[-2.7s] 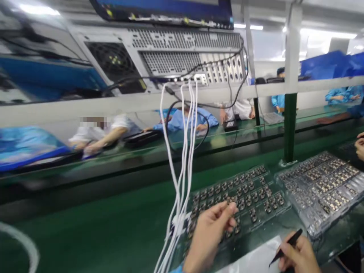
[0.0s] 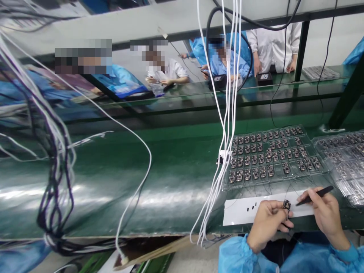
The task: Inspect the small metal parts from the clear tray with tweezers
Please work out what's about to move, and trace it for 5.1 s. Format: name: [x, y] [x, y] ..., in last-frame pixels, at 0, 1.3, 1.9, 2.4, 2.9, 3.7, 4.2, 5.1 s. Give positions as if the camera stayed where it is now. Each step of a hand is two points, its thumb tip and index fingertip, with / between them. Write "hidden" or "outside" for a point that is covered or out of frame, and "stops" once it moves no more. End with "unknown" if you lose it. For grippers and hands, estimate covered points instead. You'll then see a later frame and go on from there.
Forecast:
black tweezers: [315, 196] hidden hidden [317, 102] [306, 207] [276, 198] stops
small metal part: [287, 206] [277, 108] [277, 88] hidden hidden hidden hidden hidden
right hand: [310, 190]/[307, 195] [281, 101]/[282, 106] [272, 96]/[272, 100] [308, 89]/[306, 102] [295, 215]/[294, 210] [267, 202]/[273, 199] stops

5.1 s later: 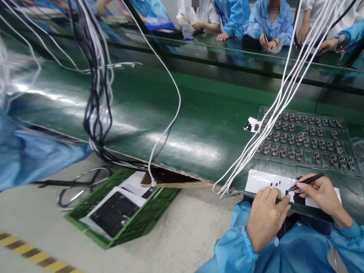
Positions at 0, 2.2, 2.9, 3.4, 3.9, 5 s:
black tweezers: [305, 182] hidden hidden [357, 198] [333, 188] [334, 188]
small metal part: hidden [294, 141] [318, 124] [313, 181] [310, 185] [312, 186]
left hand: [288, 207]/[290, 198] [298, 137]/[293, 137] [326, 119]/[315, 123] [325, 191]/[313, 183] [318, 195]/[313, 187] [323, 197]/[317, 192]

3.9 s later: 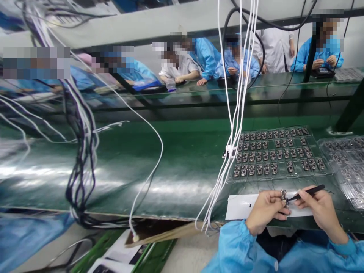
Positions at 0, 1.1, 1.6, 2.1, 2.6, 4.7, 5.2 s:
small metal part: [284, 196] [284, 197] [283, 197] [282, 198] [282, 197] hidden [290, 80]
left hand: [290, 205]/[289, 198] [293, 206]/[292, 202] stops
right hand: [299, 193]/[299, 193] [297, 194]/[297, 195] [295, 196]/[295, 198] [296, 200]/[295, 199] [297, 198]/[296, 198] unknown

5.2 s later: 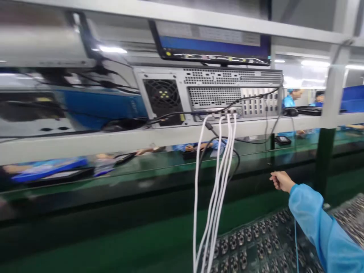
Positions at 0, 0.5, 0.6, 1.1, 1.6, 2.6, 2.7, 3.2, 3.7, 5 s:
black tweezers: hidden [355, 257] outside outside outside outside outside outside outside hidden
right hand: [271, 171]/[270, 176] [348, 262]/[339, 268] outside outside outside outside outside outside outside unknown

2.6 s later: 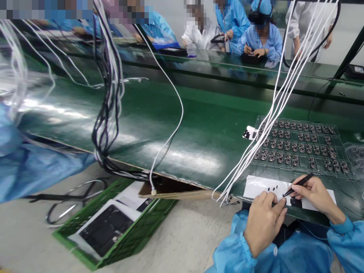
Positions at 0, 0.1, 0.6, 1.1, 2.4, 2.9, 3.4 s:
black tweezers: [297, 185] [298, 185] [298, 184] [337, 187] hidden hidden [363, 218]
left hand: [284, 210]/[286, 202] [284, 209]/[286, 202] [285, 209]/[286, 202] [280, 207]/[284, 202] [303, 123]/[309, 116] [267, 151]/[272, 144] [305, 163]/[308, 162]
right hand: [292, 187]/[293, 185] [292, 187]/[293, 185] [291, 186]/[292, 186] [330, 186]/[326, 187] unknown

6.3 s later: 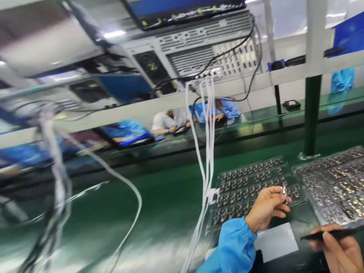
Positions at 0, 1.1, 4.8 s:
black tweezers: [329, 234] [282, 218] hidden
small metal part: [284, 193] [286, 226] [256, 122]
left hand: [290, 197]/[287, 193] [269, 232]/[273, 231] unknown
right hand: [324, 223]/[317, 219] [275, 218]/[278, 218] [258, 127]/[258, 129]

